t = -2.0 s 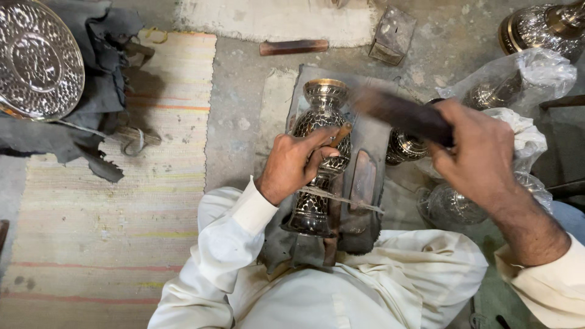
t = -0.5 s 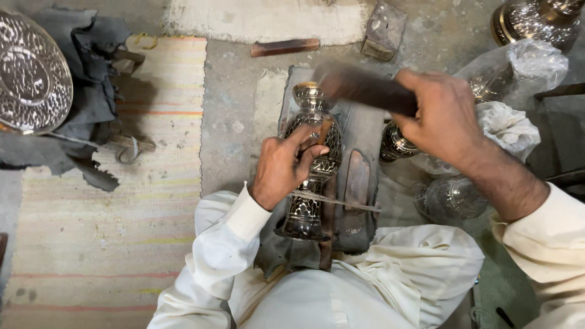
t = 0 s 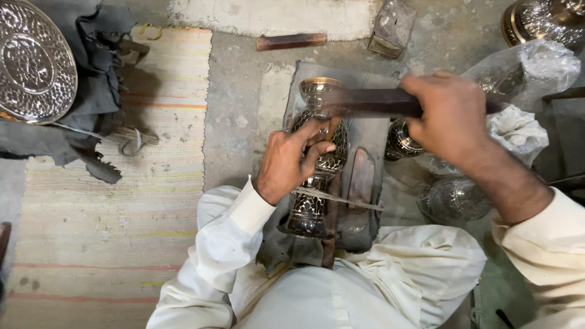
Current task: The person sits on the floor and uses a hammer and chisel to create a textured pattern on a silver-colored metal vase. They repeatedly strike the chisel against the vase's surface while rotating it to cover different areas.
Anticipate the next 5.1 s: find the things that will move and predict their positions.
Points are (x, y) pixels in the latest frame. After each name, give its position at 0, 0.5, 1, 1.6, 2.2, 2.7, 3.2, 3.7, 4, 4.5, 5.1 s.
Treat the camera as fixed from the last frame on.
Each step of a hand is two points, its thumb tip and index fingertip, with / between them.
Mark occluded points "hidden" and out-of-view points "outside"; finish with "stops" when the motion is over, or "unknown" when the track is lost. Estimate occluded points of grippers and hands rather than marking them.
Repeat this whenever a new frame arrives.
dark wooden mallet stick: (413, 102) (425, 106) (418, 136) (424, 139) (432, 129) (430, 130) (431, 125) (438, 117) (426, 125) (428, 119) (428, 119)
small wooden-handled chisel: (329, 134) (333, 133) (297, 120) (347, 128) (347, 128) (346, 129) (344, 128) (342, 128) (341, 130) (339, 128) (335, 129)
left hand: (331, 141)/(329, 119) (334, 142)/(333, 119) (305, 135)/(304, 117) (345, 144)/(350, 119) (347, 146)/(352, 118) (346, 143)/(351, 119) (341, 142)/(348, 118) (339, 142)/(346, 118) (341, 143)/(345, 118) (337, 142)/(344, 115) (331, 141)/(339, 115)
right hand: (400, 106)/(408, 92) (419, 118)/(425, 97) (403, 155)/(402, 142) (404, 160)/(408, 141) (431, 142)/(437, 117) (426, 143)/(431, 119) (428, 139)/(436, 119) (429, 140)/(432, 113) (428, 138)/(432, 116) (433, 137)/(436, 114) (425, 131)/(427, 111)

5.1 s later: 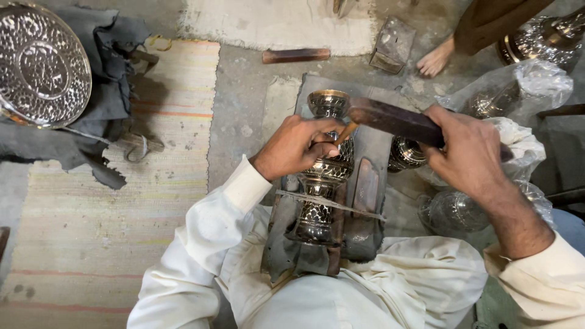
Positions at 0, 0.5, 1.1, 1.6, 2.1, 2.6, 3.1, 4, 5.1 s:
dark wooden mallet stick: (430, 131) (424, 122) (426, 124) (420, 111) (412, 110) (417, 107) (411, 104) (407, 96) (353, 236)
small wooden-handled chisel: (340, 139) (337, 138) (330, 139) (325, 139) (321, 138) (318, 138) (316, 139) (312, 140) (294, 210)
left hand: (336, 150)/(344, 126) (335, 151)/(341, 124) (328, 151)/(333, 124) (321, 150)/(328, 121) (318, 146)/(327, 122) (313, 146)/(321, 123) (313, 149)/(320, 127) (311, 148)/(318, 130) (297, 216)/(298, 202)
right hand: (427, 143)/(428, 123) (423, 137)/(428, 115) (423, 137)/(425, 114) (419, 132)/(416, 107) (412, 123)/(411, 98) (415, 121)/(405, 95) (408, 118)/(399, 89) (405, 105)/(391, 79) (342, 250)/(343, 231)

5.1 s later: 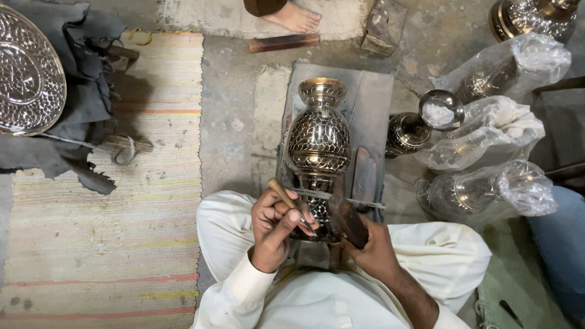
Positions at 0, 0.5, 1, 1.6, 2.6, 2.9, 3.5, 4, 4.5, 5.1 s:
dark wooden mallet stick: (353, 227) (371, 218) (384, 206) (434, 142) (454, 128) (432, 152) (449, 123) (436, 115) (451, 128) (453, 138)
small wooden-handled chisel: (292, 206) (287, 169) (332, 139) (340, 144) (344, 146) (306, 131) (320, 150) (324, 151) stops
left hand: (295, 211)/(295, 197) (296, 174)/(292, 154) (334, 152)/(332, 125) (341, 153)/(340, 131) (344, 155)/(345, 135) (313, 141)/(305, 118) (320, 154)/(318, 139) (320, 156)/(321, 142) (319, 156)/(320, 142) (315, 158)/(322, 151)
right hand: (343, 241)/(343, 222) (348, 234)/(357, 229) (372, 216)/(367, 202) (429, 155)/(431, 125) (442, 145)/(451, 121) (435, 172)/(434, 144) (418, 134)/(430, 109) (431, 121)/(437, 103) (448, 137)/(437, 111) (451, 151)/(442, 123)

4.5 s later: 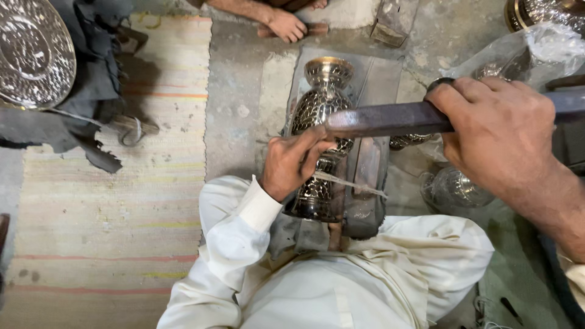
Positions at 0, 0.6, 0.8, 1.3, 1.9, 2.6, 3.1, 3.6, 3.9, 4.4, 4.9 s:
dark wooden mallet stick: (457, 113) (459, 125) (452, 136) (424, 127) (425, 75) (443, 88) (432, 102) (427, 85) (440, 86) (457, 72) (470, 70)
small wooden-handled chisel: (328, 137) (327, 139) (271, 121) (312, 133) (313, 134) (316, 134) (322, 125) (318, 127) (322, 128) (337, 124) (340, 126)
left hand: (322, 141)/(324, 126) (318, 143)/(325, 135) (280, 124)/(269, 110) (317, 138)/(307, 120) (319, 137)/(309, 125) (318, 137)/(312, 127) (325, 133)/(316, 111) (319, 133)/(313, 113) (323, 134)/(319, 112) (332, 133)/(331, 110) (328, 134)/(334, 110)
right hand: (453, 123)/(444, 95) (456, 139)/(449, 110) (446, 151)/(444, 125) (412, 143)/(410, 110) (419, 90)/(411, 65) (433, 106)/(417, 74) (417, 121)/(418, 91) (420, 101)/(420, 67) (434, 102)/(424, 73) (452, 95)/(448, 69) (458, 101)/(457, 66)

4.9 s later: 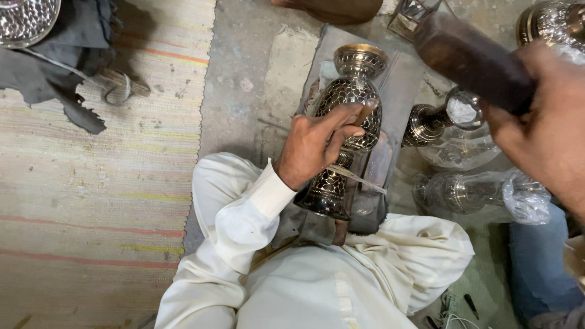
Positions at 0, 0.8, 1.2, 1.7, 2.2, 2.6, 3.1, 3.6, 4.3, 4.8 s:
dark wooden mallet stick: (507, 82) (503, 93) (464, 116) (472, 98) (492, 106) (530, 62) (456, 111) (450, 90) (459, 44) (452, 62)
small wooden-handled chisel: (360, 120) (360, 120) (364, 114) (364, 113) (365, 111) (366, 110) (346, 98) (354, 104) stops
left hand: (345, 126)/(358, 102) (347, 130)/(355, 106) (362, 131)/(363, 101) (358, 126)/(361, 100) (356, 123)/(362, 99) (356, 122)/(364, 98) (354, 115)/(349, 91) (356, 121)/(349, 95) (353, 118)/(350, 92) (354, 117)/(352, 90)
right hand: (486, 112)/(495, 76) (482, 112)/(498, 86) (459, 138)/(467, 110) (476, 109)/(481, 84) (486, 114)/(486, 88) (482, 95)/(506, 84) (435, 142)/(443, 110) (443, 112)/(442, 62) (436, 79)/(444, 51) (442, 96)/(445, 66)

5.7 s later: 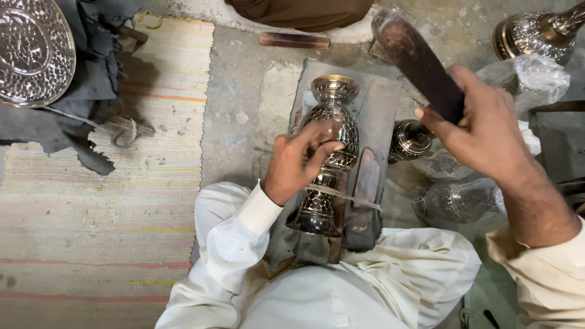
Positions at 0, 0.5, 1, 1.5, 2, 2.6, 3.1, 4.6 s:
dark wooden mallet stick: (439, 89) (373, 209) (353, 213) (366, 213) (371, 212) (363, 214) (364, 212) (429, 141)
small wooden-handled chisel: (334, 134) (308, 200) (317, 206) (301, 203) (291, 186) (281, 169) (288, 138) (361, 132)
left hand: (336, 144)/(331, 123) (313, 206)/(311, 193) (321, 212)/(318, 197) (304, 203)/(314, 203) outside (284, 179)/(287, 158) (291, 145)/(292, 127) (359, 149)/(364, 127)
right hand: (424, 116)/(441, 101) (345, 236)/(358, 210) (331, 235)/(339, 213) (341, 233)/(352, 215) (347, 222)/(357, 214) (344, 222)/(357, 211) (360, 215)/(350, 207) (427, 153)/(434, 136)

